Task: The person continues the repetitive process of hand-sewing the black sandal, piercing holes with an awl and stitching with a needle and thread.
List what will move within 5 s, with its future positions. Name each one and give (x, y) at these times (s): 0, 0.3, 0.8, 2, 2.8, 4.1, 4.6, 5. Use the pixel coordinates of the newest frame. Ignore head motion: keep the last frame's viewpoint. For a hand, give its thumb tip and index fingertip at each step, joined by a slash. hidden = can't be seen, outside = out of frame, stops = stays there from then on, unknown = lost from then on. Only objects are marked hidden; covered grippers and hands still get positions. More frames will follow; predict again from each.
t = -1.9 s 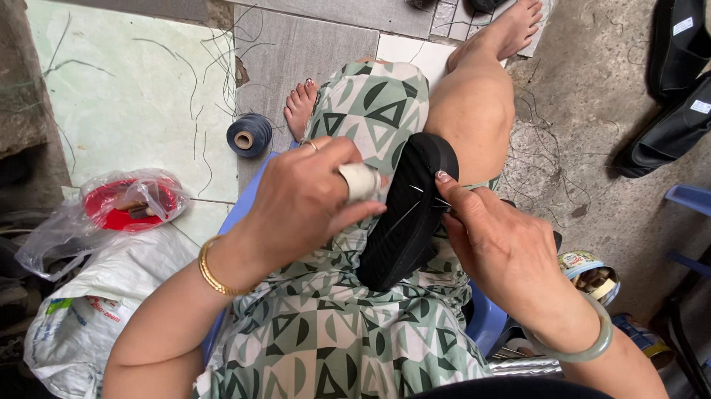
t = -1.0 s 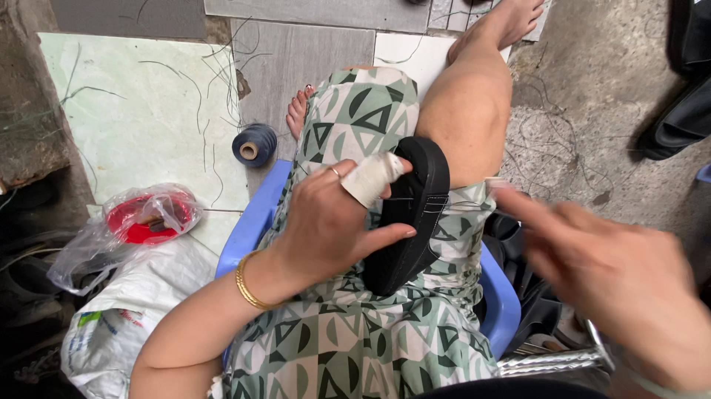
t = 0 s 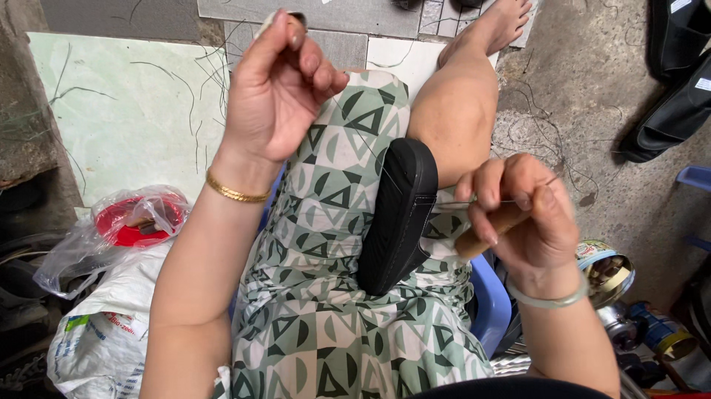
wooden-handled awl: (491, 226) (474, 229) (434, 201) (441, 201) hidden hidden hidden (484, 215)
sewing needle with dark thread: (333, 102) hidden hidden hidden (396, 197) hidden hidden hidden
left hand: (286, 22)/(294, 53) (281, 39)/(287, 63) (411, 240)/(416, 142) (387, 205)/(389, 195) (389, 216)/(371, 202) (288, 268)/(289, 268) (408, 248)/(412, 153) (421, 247)/(426, 150)
right hand: (541, 199)/(523, 214) (498, 190)/(498, 201) (473, 236)/(444, 198) (451, 222)/(438, 181) (476, 199)/(485, 185) (471, 143)/(484, 137) (477, 247)/(445, 207) (482, 243)/(442, 202)

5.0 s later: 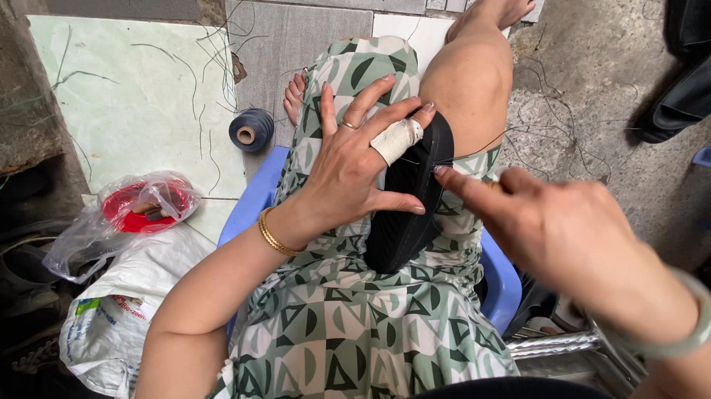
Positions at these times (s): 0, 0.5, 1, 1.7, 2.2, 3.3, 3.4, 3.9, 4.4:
wooden-handled awl: (492, 187) (461, 186) (453, 184) (443, 181) hidden (449, 190) (448, 199) (438, 258) (565, 200)
left hand: (426, 222)/(432, 118) (432, 219)/(432, 116) (432, 218)/(433, 115) (393, 192)/(403, 177) (429, 209)/(397, 160) (370, 200)/(354, 197) (371, 201)/(353, 201) (376, 318)/(361, 326) (105, 144)/(99, 125)
right hand: (490, 216)/(449, 174) (467, 208)/(454, 185) (453, 205)/(449, 185) (454, 200)/(443, 162) (562, 227)/(548, 176) (468, 151)/(461, 160) (459, 167)/(462, 181) (412, 249)/(416, 269) (566, 154)/(554, 171)

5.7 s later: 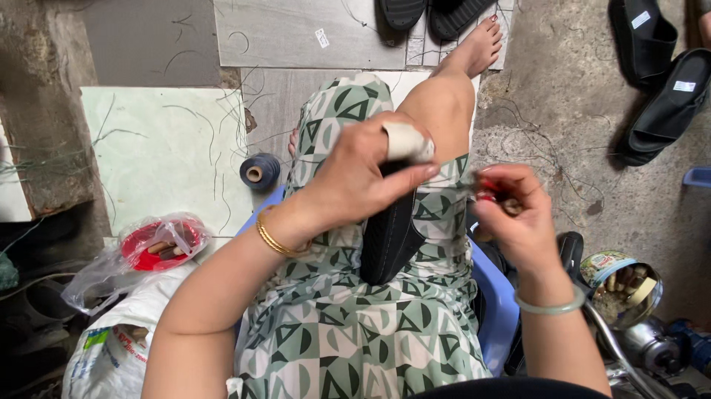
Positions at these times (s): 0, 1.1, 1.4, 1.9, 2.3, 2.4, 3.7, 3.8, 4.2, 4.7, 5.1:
black slide sandal with white stitching: (390, 222) (390, 212) (423, 216) (436, 225) (435, 225) (435, 224) (437, 222) (432, 221) (452, 257) (461, 264) (399, 117)
wooden-handled awl: (505, 211) (512, 207) (513, 207) hidden hidden hidden (600, 201) (589, 221) (555, 282) hidden hidden
sewing needle with dark thread: hidden (385, 181) hidden hidden hidden hidden (483, 185) (473, 194) (397, 192) (302, 190) hidden
red thread snips: (487, 191) (415, 141) (454, 172) (518, 223) (525, 222) (538, 226) (572, 178) (525, 178) (597, 243) (632, 249) (563, 196)
left hand: (439, 176)/(423, 167) (379, 197)/(370, 193) (437, 222)/(443, 221) (480, 213)/(483, 215) (472, 203)/(479, 209) (471, 201)/(475, 210) (463, 206)/(466, 214) (445, 205)/(452, 208) (180, 166)/(184, 168) (301, 211)/(301, 203) (374, 212)/(359, 186)
right hand: (478, 204)/(485, 180) (390, 161)/(402, 126) (471, 198)/(484, 163) (523, 234)/(535, 223) (532, 230)/(541, 223) (533, 228)/(551, 229) (532, 201)/(539, 179) (498, 197)/(514, 164) (569, 270)/(549, 238) (590, 268)/(585, 256) (456, 244)/(451, 236)

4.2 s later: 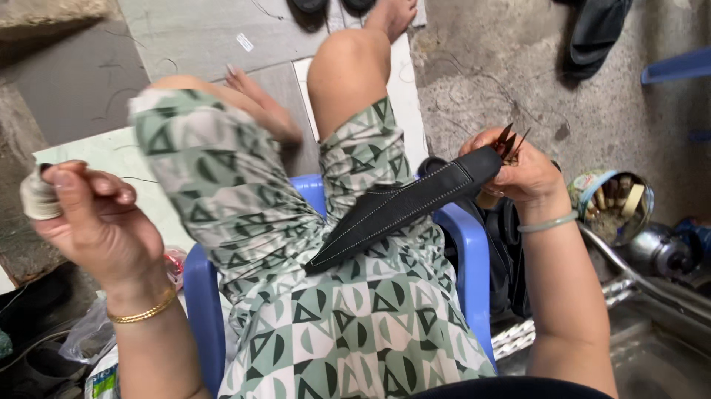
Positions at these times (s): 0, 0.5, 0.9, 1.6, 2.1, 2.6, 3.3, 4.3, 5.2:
black slide sandal with white stitching: (402, 208) (413, 209) (299, 83) (278, 69) (279, 88) (272, 95) (275, 97) (283, 99) (288, 92)
wooden-handled awl: (489, 197) hidden hidden (441, 133) (492, 150) hidden hidden hidden hidden
sewing needle with dark thread: (296, 149) (205, 173) hidden hidden hidden hidden hidden hidden hidden
red thread snips: (510, 145) (542, 141) (481, 116) (418, 89) hidden hidden hidden hidden hidden
left hand: (66, 176)/(77, 179) (207, 192)/(211, 186) (298, 181)/(282, 162) (280, 189)/(253, 162) (319, 205)/(277, 166) (310, 207)/(275, 172) (320, 209)/(272, 153) (321, 209)/(282, 159) (316, 199)/(286, 171)
right hand: (495, 181)/(473, 158) (516, 173)/(507, 163) (380, 187)/(374, 181) (418, 98)/(413, 90) (416, 171)/(408, 151) (351, 198)/(311, 176) (358, 200)/(322, 177) (364, 203)/(330, 176) (345, 193)/(326, 184)

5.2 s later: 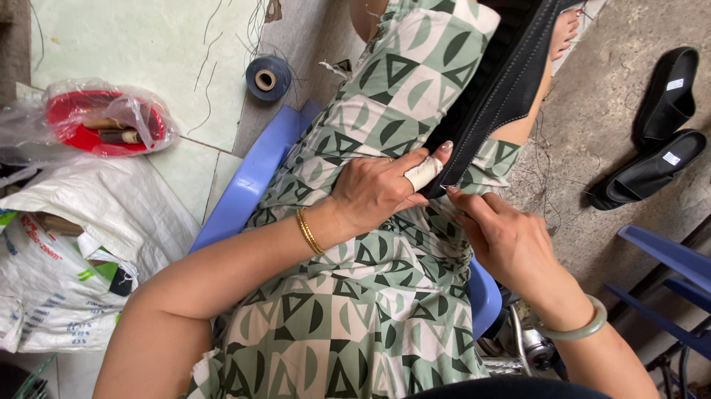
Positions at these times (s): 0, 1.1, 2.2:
left hand: (424, 208)/(425, 165) (431, 329)/(444, 326) (269, 96)/(248, 22)
right hand: (463, 227)/(452, 205) (455, 237)/(462, 233) (482, 263)/(479, 223)

